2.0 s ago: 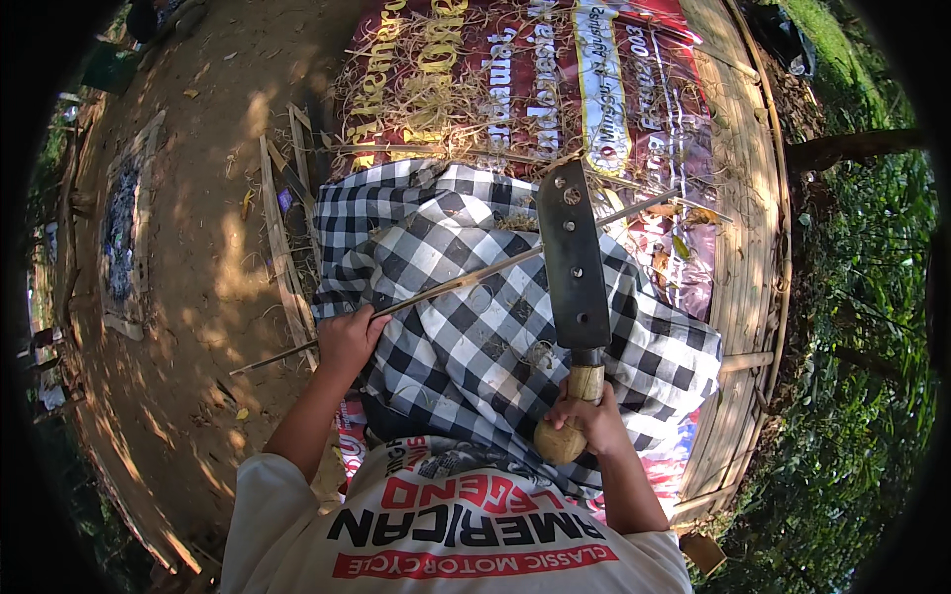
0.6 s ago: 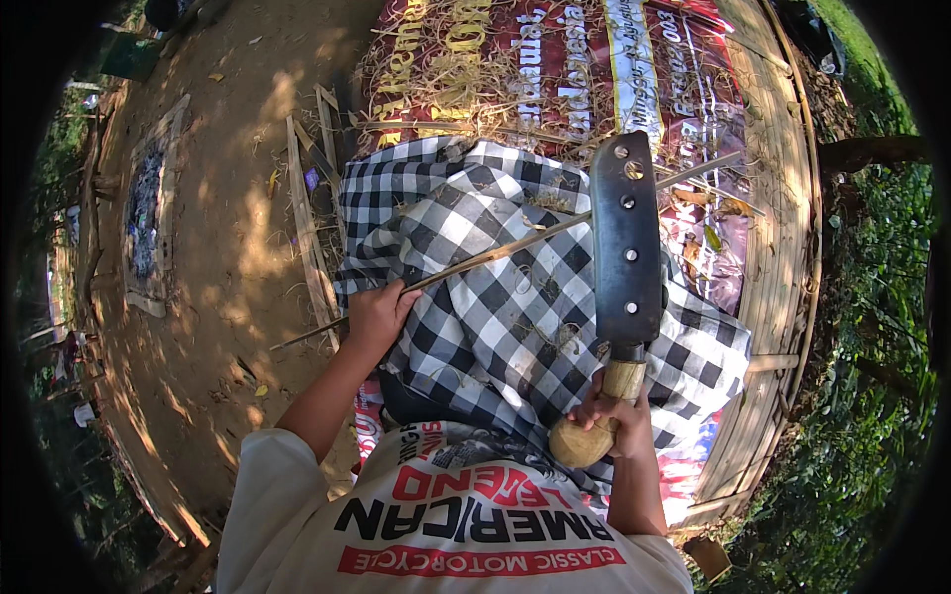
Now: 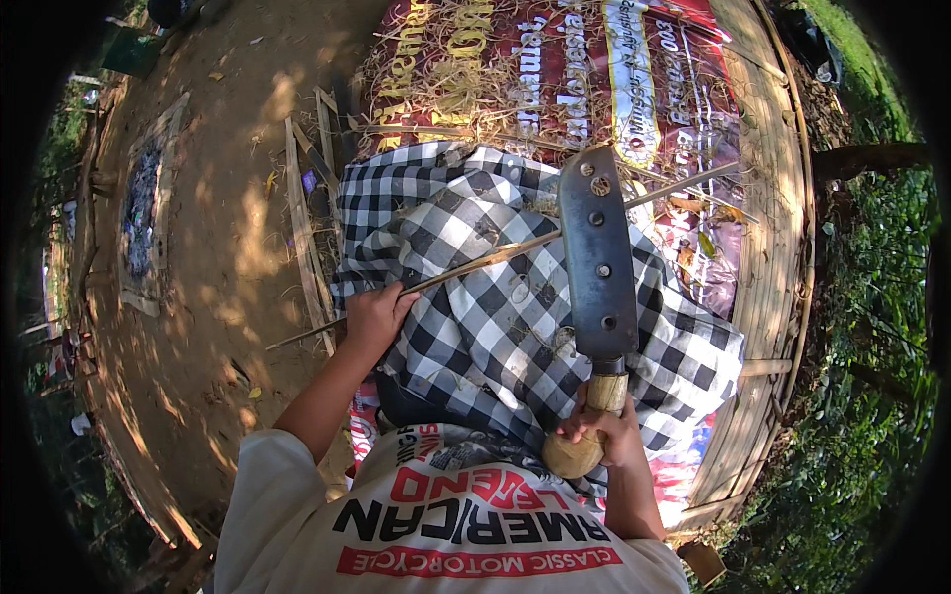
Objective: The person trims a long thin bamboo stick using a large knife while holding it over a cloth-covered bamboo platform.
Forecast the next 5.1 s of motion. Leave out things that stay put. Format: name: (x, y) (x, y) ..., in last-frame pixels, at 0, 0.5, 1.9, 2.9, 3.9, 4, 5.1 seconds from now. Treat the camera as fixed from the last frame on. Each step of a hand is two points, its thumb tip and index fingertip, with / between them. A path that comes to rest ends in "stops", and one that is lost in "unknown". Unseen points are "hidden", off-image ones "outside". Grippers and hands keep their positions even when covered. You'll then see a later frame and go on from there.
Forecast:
large knife with perforated blade and wooden handle: (603, 297) (579, 317) (554, 322) (621, 270) (602, 291) (600, 293) (692, 278)
right hand: (578, 425)/(573, 408) (579, 434)/(573, 415) (565, 430)/(560, 414) (608, 386)/(607, 366) (571, 412)/(567, 392) (571, 410)/(567, 388) (637, 371)/(641, 356)

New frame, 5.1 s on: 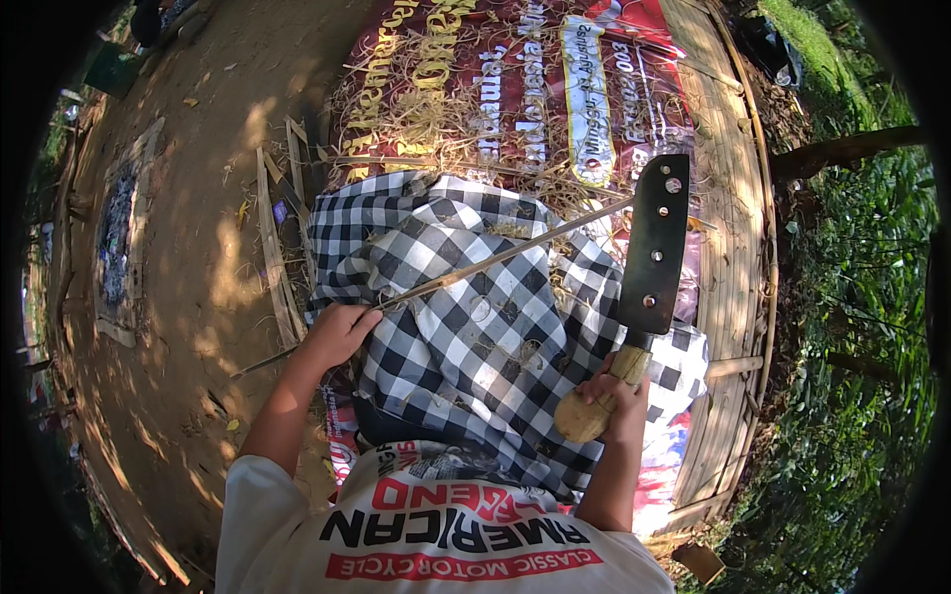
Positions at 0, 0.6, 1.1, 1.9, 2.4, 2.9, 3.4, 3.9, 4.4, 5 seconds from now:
large knife with perforated blade and wooden handle: (649, 285) (543, 243) (514, 272) (726, 240) (499, 263) (553, 247) (671, 236) (465, 268) (598, 223) (504, 263)
long thin bamboo stick: (453, 276) (458, 273) (442, 277) (459, 259) (437, 273) (453, 271) (449, 256) (462, 239) (459, 267) (451, 279)
left hand: (379, 313)/(368, 324) (380, 325)/(370, 329) (382, 328)/(369, 332) (378, 330)/(367, 341) (385, 322)/(357, 346) (380, 316)/(351, 340) (378, 309)/(346, 334) (383, 313)/(352, 342) (395, 319)/(363, 344) (385, 326)/(374, 329)
right hand: (603, 377)/(606, 363) (561, 346)/(581, 334) (549, 323)/(582, 302) (726, 288)/(741, 308) (535, 320)/(571, 295) (581, 301)/(615, 285) (666, 311)/(687, 312) (502, 317)/(540, 299) (626, 274)/(663, 267) (535, 313)/(576, 287)

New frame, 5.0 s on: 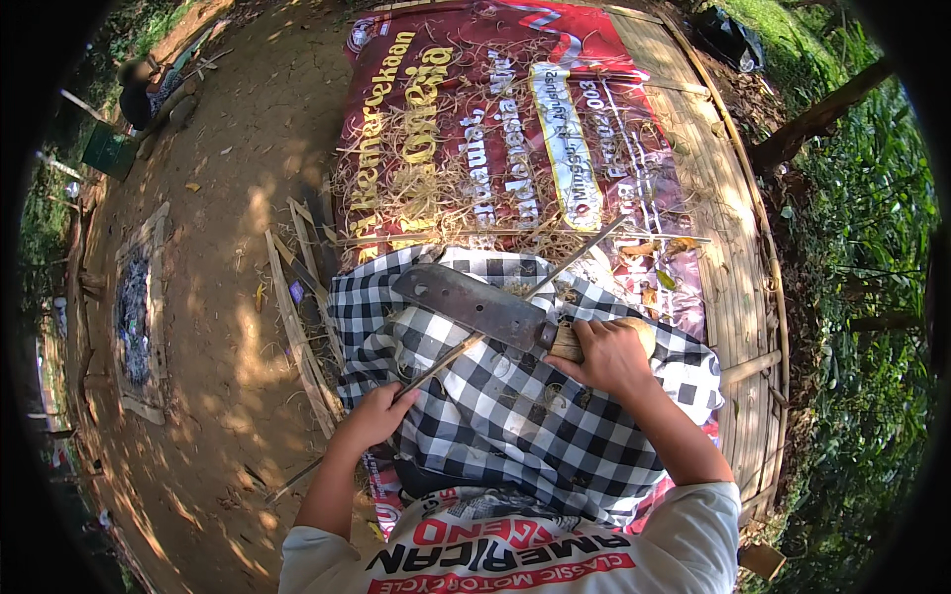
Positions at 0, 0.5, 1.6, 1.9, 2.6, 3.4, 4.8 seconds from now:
large knife with perforated blade and wooden handle: (513, 322) (514, 331) (637, 253) (572, 305) (594, 264) (657, 204) (674, 209)
long thin bamboo stick: (468, 343) (461, 343) (472, 334) (469, 334) (475, 317) (477, 295) (466, 302)
left hand: (415, 394)/(405, 397) (411, 389)/(394, 404) (416, 383)/(390, 406) (414, 384)/(388, 408) (413, 372)/(391, 399) (404, 357)/(381, 386) (393, 376)/(375, 402)
right hand: (548, 362)/(582, 331) (553, 378)/(586, 350) (657, 305)/(681, 304) (613, 341)/(641, 319) (625, 328)/(651, 318) (656, 279)/(669, 272) (666, 263)/(674, 269)

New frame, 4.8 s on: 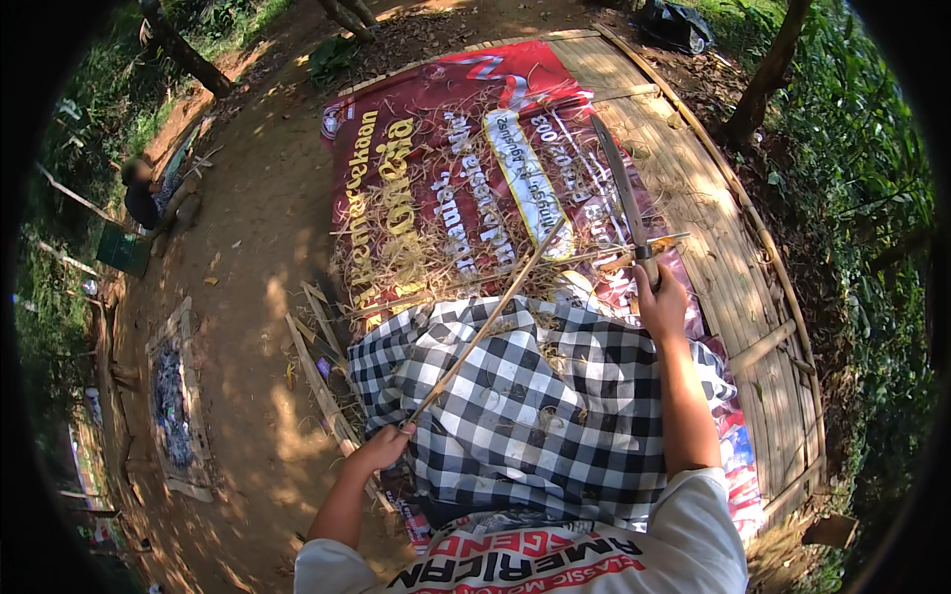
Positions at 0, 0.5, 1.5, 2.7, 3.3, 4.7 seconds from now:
large knife with perforated blade and wooden handle: (632, 215) (523, 298) (530, 286) (608, 227) (630, 272) (725, 336)
long thin bamboo stick: (468, 349) (465, 366) (458, 330) (407, 273) (220, 187) (502, 356)
left hand: (411, 425)/(400, 451) (415, 421)/(408, 442) (423, 406)/(421, 414) (396, 350)/(403, 370) (86, 170)/(90, 159) (512, 353)/(482, 302)
right hand: (635, 269)/(648, 273) (576, 340)/(596, 310) (574, 330)/(596, 302) (622, 287)/(635, 285) (635, 374)/(635, 373) (685, 371)/(675, 357)

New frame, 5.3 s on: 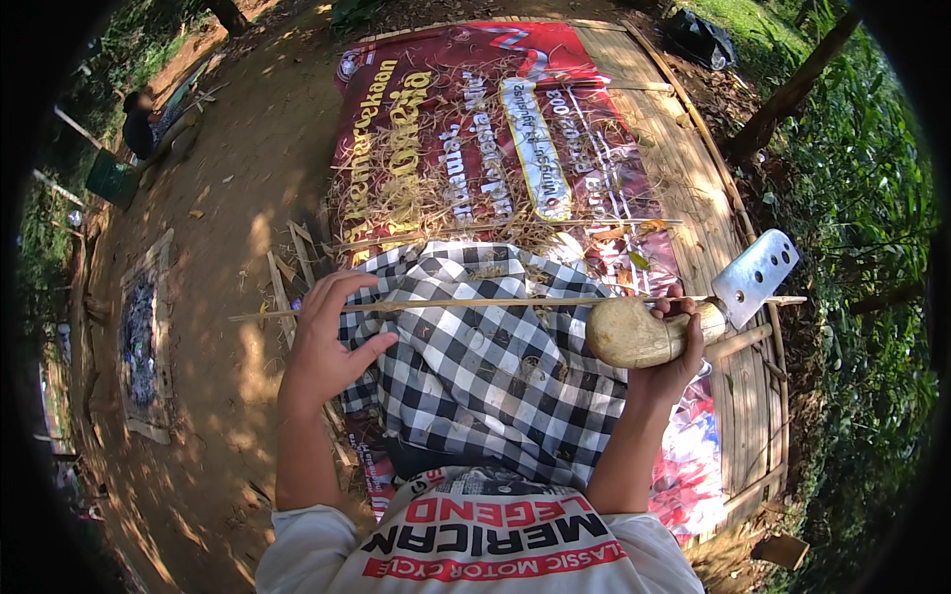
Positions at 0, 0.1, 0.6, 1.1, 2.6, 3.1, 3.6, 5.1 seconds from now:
large knife with perforated blade and wooden handle: (721, 304) (718, 302) (668, 276) (449, 302) (555, 204) (484, 265) (478, 296) (540, 236)
long thin bamboo stick: (513, 301) (514, 307) (501, 293) (466, 226) (482, 247) (490, 233) (508, 264) (509, 253)
left hand: (392, 323)/(371, 282) (361, 317)/(348, 300) (393, 374)/(388, 387) (403, 358)/(400, 375) stops
right hand: (699, 316)/(685, 307) (695, 313)/(684, 305) (626, 339)/(636, 330) (485, 363)/(512, 343) (574, 239)/(600, 235) (522, 294)/(550, 272) (518, 335)/(548, 314) (573, 275)/(601, 263)

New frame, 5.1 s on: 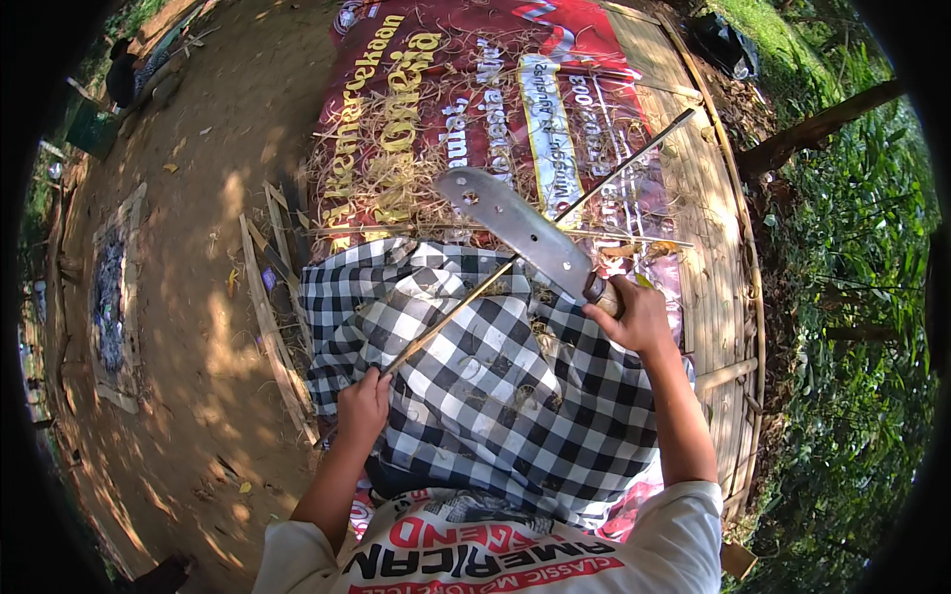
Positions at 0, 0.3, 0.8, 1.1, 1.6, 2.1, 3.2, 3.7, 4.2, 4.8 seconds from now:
large knife with perforated blade and wooden handle: (553, 254) (714, 229) (780, 276) (755, 268) (476, 333) (442, 356) (641, 245) (443, 357) (484, 348) (621, 254)
long thin bamboo stick: (513, 263) (521, 297) (518, 300) (523, 287) (506, 283) (492, 286) (483, 284) (476, 293) (475, 304) (493, 279)
right hand: (585, 306)/(614, 293) (710, 275)/(728, 287) (771, 304)/(756, 330) (727, 323)/(718, 338) (517, 391)/(549, 369) (483, 398)/(514, 370) (632, 323)/(642, 326) (483, 399)/(516, 372) (527, 383)/(558, 351) (625, 328)/(645, 320)

